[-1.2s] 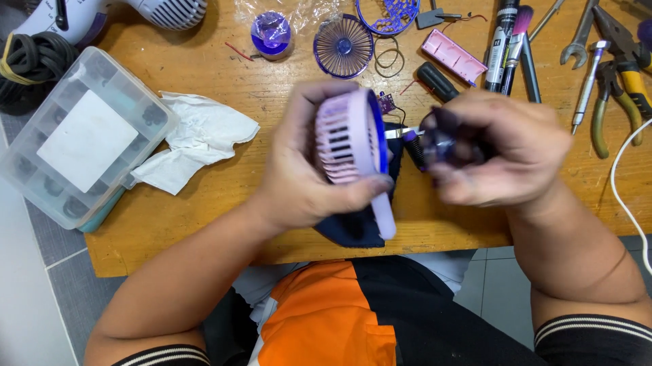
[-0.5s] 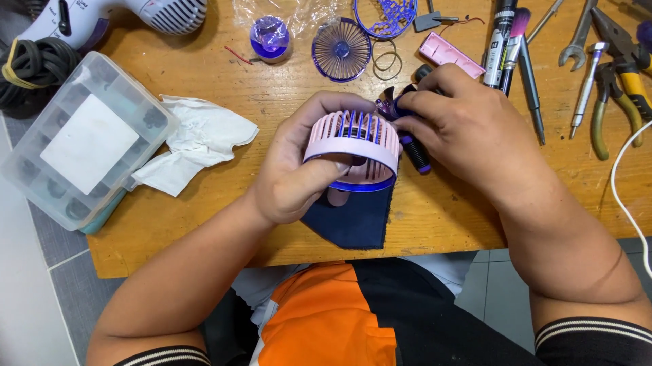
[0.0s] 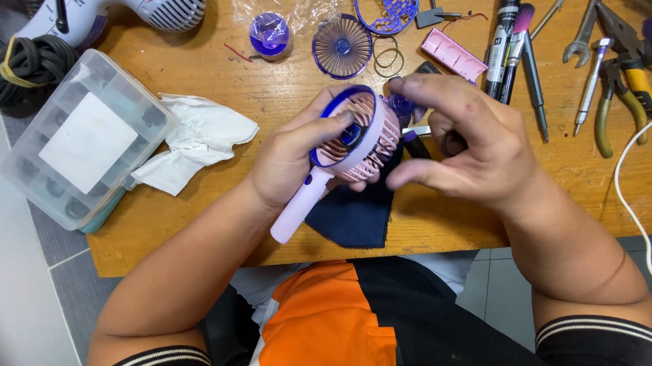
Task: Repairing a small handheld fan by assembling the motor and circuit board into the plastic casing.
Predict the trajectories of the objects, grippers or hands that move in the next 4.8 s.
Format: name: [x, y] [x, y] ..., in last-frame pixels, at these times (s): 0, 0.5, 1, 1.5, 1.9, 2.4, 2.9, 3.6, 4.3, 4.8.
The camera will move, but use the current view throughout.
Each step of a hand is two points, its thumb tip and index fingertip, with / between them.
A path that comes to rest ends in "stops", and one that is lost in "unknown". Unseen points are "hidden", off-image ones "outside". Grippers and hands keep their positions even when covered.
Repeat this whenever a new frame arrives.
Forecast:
lilac handheld fan casing: [352, 137] [403, 135] [404, 152] [392, 156] [399, 150] [399, 148] [397, 148] [396, 154] [396, 151] [390, 143]
left hand: [350, 117]/[365, 92] [324, 106]/[367, 89] [386, 202]/[355, 140] [388, 199]/[392, 137] [383, 192]/[390, 113] [386, 192]/[384, 101] [381, 185]/[382, 101] [377, 173]/[392, 103] [374, 167]/[390, 97] [365, 143]/[385, 95]
right hand: [392, 180]/[413, 88] [403, 176]/[441, 136] [406, 188]/[414, 162] [406, 174]/[402, 142] [393, 163]/[394, 132] [396, 151]/[384, 135] [397, 168]/[387, 137] [391, 172]/[393, 148] [399, 177]/[401, 137] [403, 160]/[393, 133]

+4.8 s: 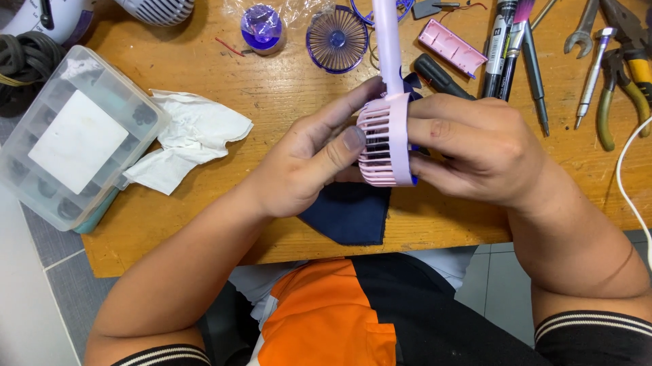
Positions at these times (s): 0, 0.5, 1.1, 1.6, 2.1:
lilac handheld fan casing: [386, 138] [402, 134] [405, 137] [407, 141] [402, 143]
left hand: [360, 138]/[381, 89] [387, 201]/[386, 74] [392, 204]/[381, 80] [391, 205]/[383, 83] [393, 203]/[389, 86]
right hand: [399, 155]/[389, 128] [408, 136]/[401, 110] [403, 155]/[401, 121] [402, 176]/[401, 129] [398, 173]/[390, 138]

